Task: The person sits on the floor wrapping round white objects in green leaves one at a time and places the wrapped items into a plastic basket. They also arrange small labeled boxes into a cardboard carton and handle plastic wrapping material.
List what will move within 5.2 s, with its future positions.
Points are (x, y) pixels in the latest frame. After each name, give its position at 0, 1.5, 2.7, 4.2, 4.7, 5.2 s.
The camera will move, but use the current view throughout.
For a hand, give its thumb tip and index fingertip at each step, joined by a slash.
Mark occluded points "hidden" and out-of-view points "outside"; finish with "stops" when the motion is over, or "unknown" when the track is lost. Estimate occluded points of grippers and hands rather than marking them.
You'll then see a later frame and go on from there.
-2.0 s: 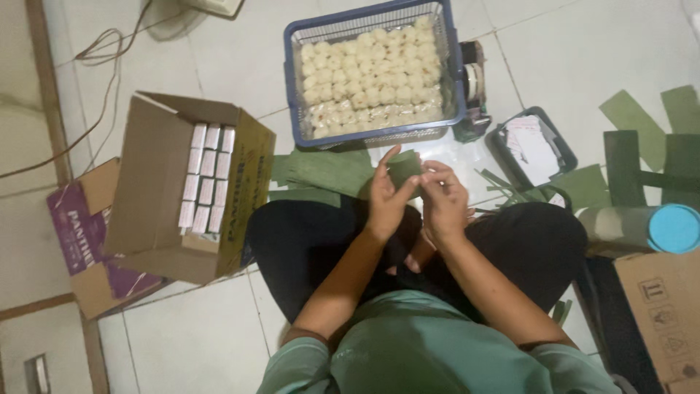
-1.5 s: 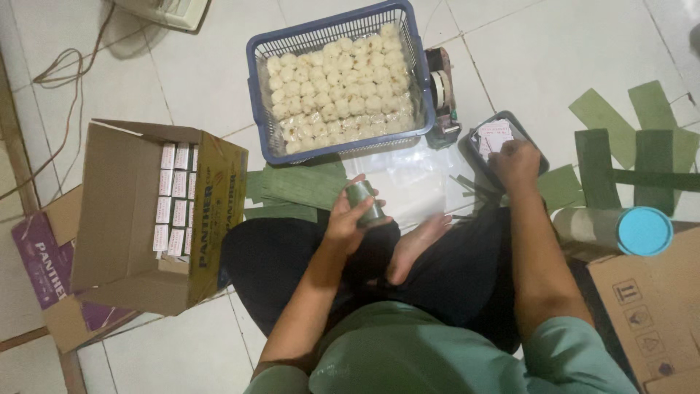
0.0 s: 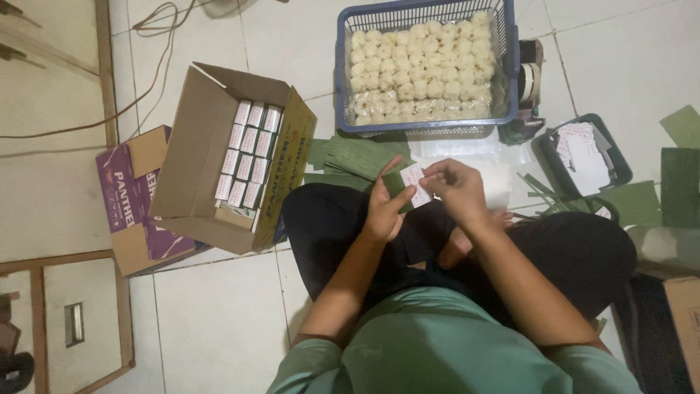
green leaf-wrapped packet: (400, 188) (447, 189) (437, 182) (256, 222) (251, 215) (251, 215)
left hand: (413, 189)/(400, 156) (437, 175)/(436, 176) (432, 188)/(431, 179) (255, 211)/(252, 207) (313, 142)/(309, 140) (486, 206)/(486, 204)
right hand: (424, 183)/(426, 174) (523, 113)/(522, 115) (451, 189)/(448, 170) (390, 213)/(382, 186) (493, 175)/(495, 165) (488, 174)/(489, 168)

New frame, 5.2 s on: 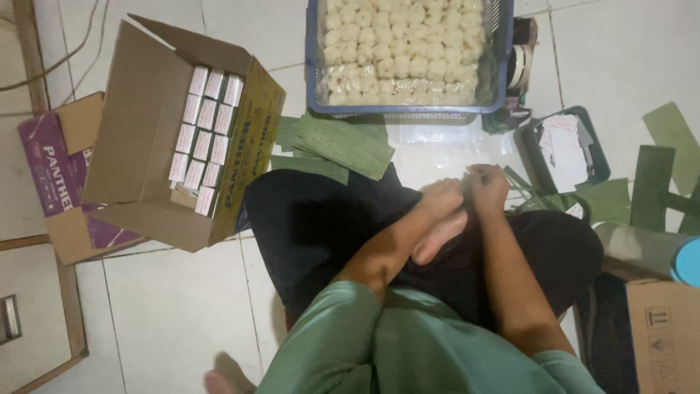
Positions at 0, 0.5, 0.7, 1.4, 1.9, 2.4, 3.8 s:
clear plastic wrapping sheet: (440, 170) (454, 177) (456, 176) outside (375, 66) (343, 57) (403, 144)
left hand: (463, 193)/(463, 191) (443, 188)/(439, 184) (451, 173)/(440, 180) outside (392, 67)/(394, 62) (373, 92)/(375, 88) (396, 158)/(356, 118)
right hand: (468, 162)/(469, 155) (477, 150)/(483, 145) (484, 149)/(490, 144) (464, 153)/(460, 148) (459, 155)/(456, 154) (455, 157)/(453, 157) (402, 158)/(410, 136)

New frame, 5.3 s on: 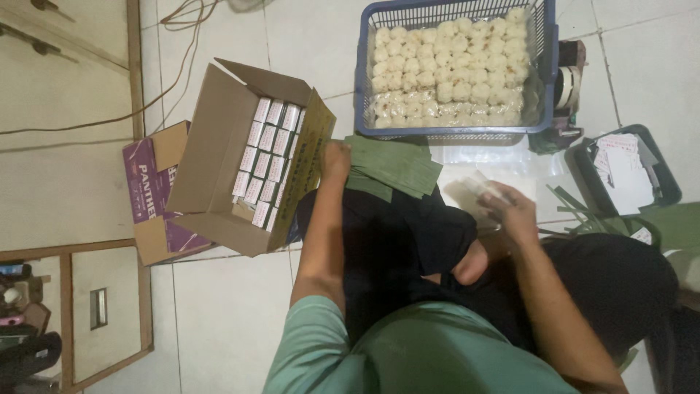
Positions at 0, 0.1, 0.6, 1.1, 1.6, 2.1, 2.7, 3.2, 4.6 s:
clear plastic wrapping sheet: (470, 190) (492, 188) (419, 197) hidden hidden hidden hidden hidden hidden
round white food ball: (482, 192) (503, 188) (421, 197) hidden hidden hidden hidden hidden hidden
green banana leaf wrapper: (388, 162) (370, 154) (406, 199) (441, 198) (440, 188) (449, 182) (473, 190) (489, 161) (454, 183)
left hand: (354, 140)/(346, 141) (353, 144)/(348, 141) (396, 175)/(431, 180) (423, 172)/(429, 175) (434, 181)/(436, 172) (436, 194)/(446, 168) (452, 166)/(449, 168) (453, 147)/(446, 151) (461, 189)/(459, 169)
right hand: (486, 194)/(488, 182) (495, 189)/(498, 177) (432, 200)/(431, 186) (445, 196)/(446, 189) (438, 208)/(448, 192) (442, 203)/(457, 178) (471, 186)/(482, 180) (483, 152)/(500, 137) (473, 190)/(473, 184)

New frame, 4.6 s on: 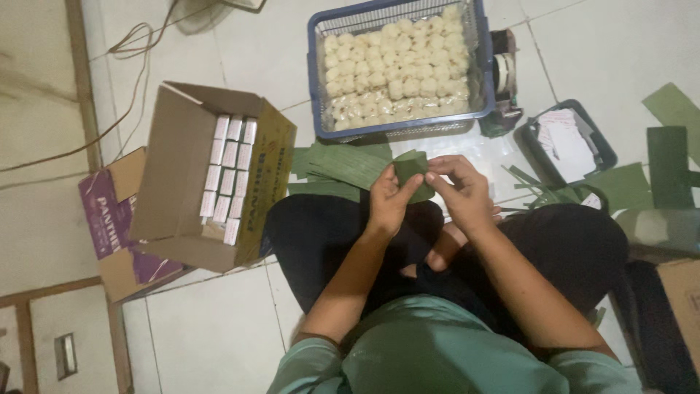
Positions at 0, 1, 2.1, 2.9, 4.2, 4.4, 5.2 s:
green banana leaf wrapper: (412, 175) (414, 185) (397, 184) (430, 176) (390, 186) (343, 180) (232, 234)
white printed paper label: hidden hidden (397, 177) hidden (393, 179) (345, 176) (235, 232)
left hand: (420, 180)/(416, 162) (419, 183)/(413, 168) (401, 177)/(391, 153) (414, 170)/(417, 168) (392, 201)/(384, 178) (355, 191)/(343, 167) (228, 233)/(219, 219)
right hand: (431, 179)/(430, 173) (580, 129)/(585, 124) (402, 202)/(407, 166) (506, 109)/(503, 109) (411, 185)/(402, 168) (373, 177)/(364, 147) (289, 235)/(267, 221)

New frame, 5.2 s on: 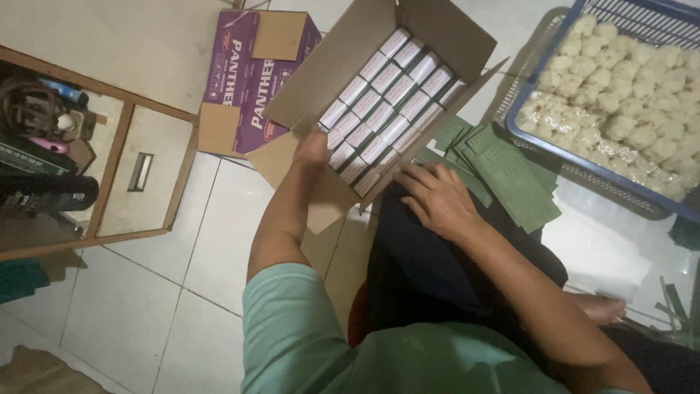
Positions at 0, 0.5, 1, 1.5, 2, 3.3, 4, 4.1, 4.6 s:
white printed paper label: (341, 155) (342, 156) (333, 144) stops
clear plastic wrapping sheet: hidden hidden hidden (601, 264) (587, 258) (597, 100) (623, 175) (597, 189) (573, 233)
round white food ball: hidden hidden hidden hidden hidden hidden (623, 191) (604, 201) (581, 208)
left hand: (330, 149)/(328, 129) (339, 135)/(333, 130) (542, 224)/(538, 224) (577, 272)/(567, 254) (584, 246)/(562, 252) (584, 132)/(585, 133) (627, 183)/(614, 173) (606, 201)/(604, 191) (580, 216)/(605, 185)
right hand: (407, 202)/(397, 175) (415, 220)/(405, 186) (599, 261)/(608, 260) (649, 254)/(657, 248) (638, 246)/(632, 238) (611, 236)/(606, 229) (621, 193)/(657, 178) (602, 200)/(619, 187) (580, 240)/(584, 231)

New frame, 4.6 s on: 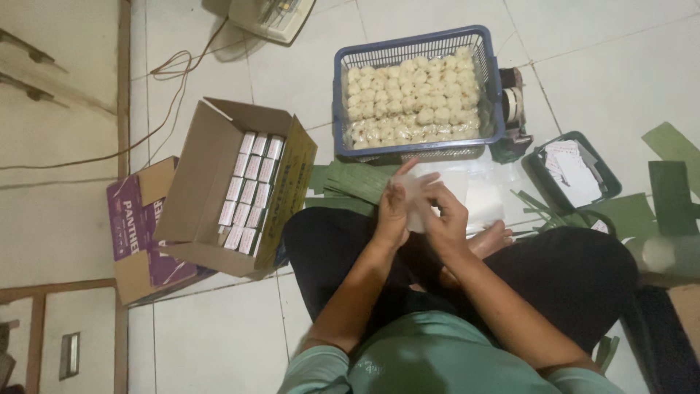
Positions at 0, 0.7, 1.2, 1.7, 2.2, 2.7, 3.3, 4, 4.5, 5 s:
clear plastic wrapping sheet: (412, 199) (407, 194) (410, 183) (412, 204) (409, 203) (419, 212) (454, 192) hidden hidden hidden
round white food ball: (418, 181) (400, 199) (408, 191) (413, 206) (410, 204) (418, 211) (453, 192) hidden hidden hidden
green banana leaf wrapper: hidden (359, 182) (359, 182) (359, 182) (359, 182) (378, 190) (368, 187) (419, 205) (411, 198) (408, 187)
left hand: (401, 185)/(413, 159) (407, 199)/(392, 172) (417, 198)/(416, 170) (410, 197)/(416, 188) (400, 194)/(402, 182) (368, 175)/(343, 165) (354, 185)/(349, 172) (399, 191)/(415, 181) (415, 201)/(413, 183) (407, 189)/(404, 178)
right hand: (417, 200)/(418, 194) (413, 202)/(413, 195) (413, 204)/(419, 184) (420, 208)/(427, 183) (414, 211)/(416, 191) (430, 210)/(422, 205) (464, 196)/(462, 186) (422, 207)/(423, 199) (421, 202)/(419, 196) (431, 208)/(430, 211)

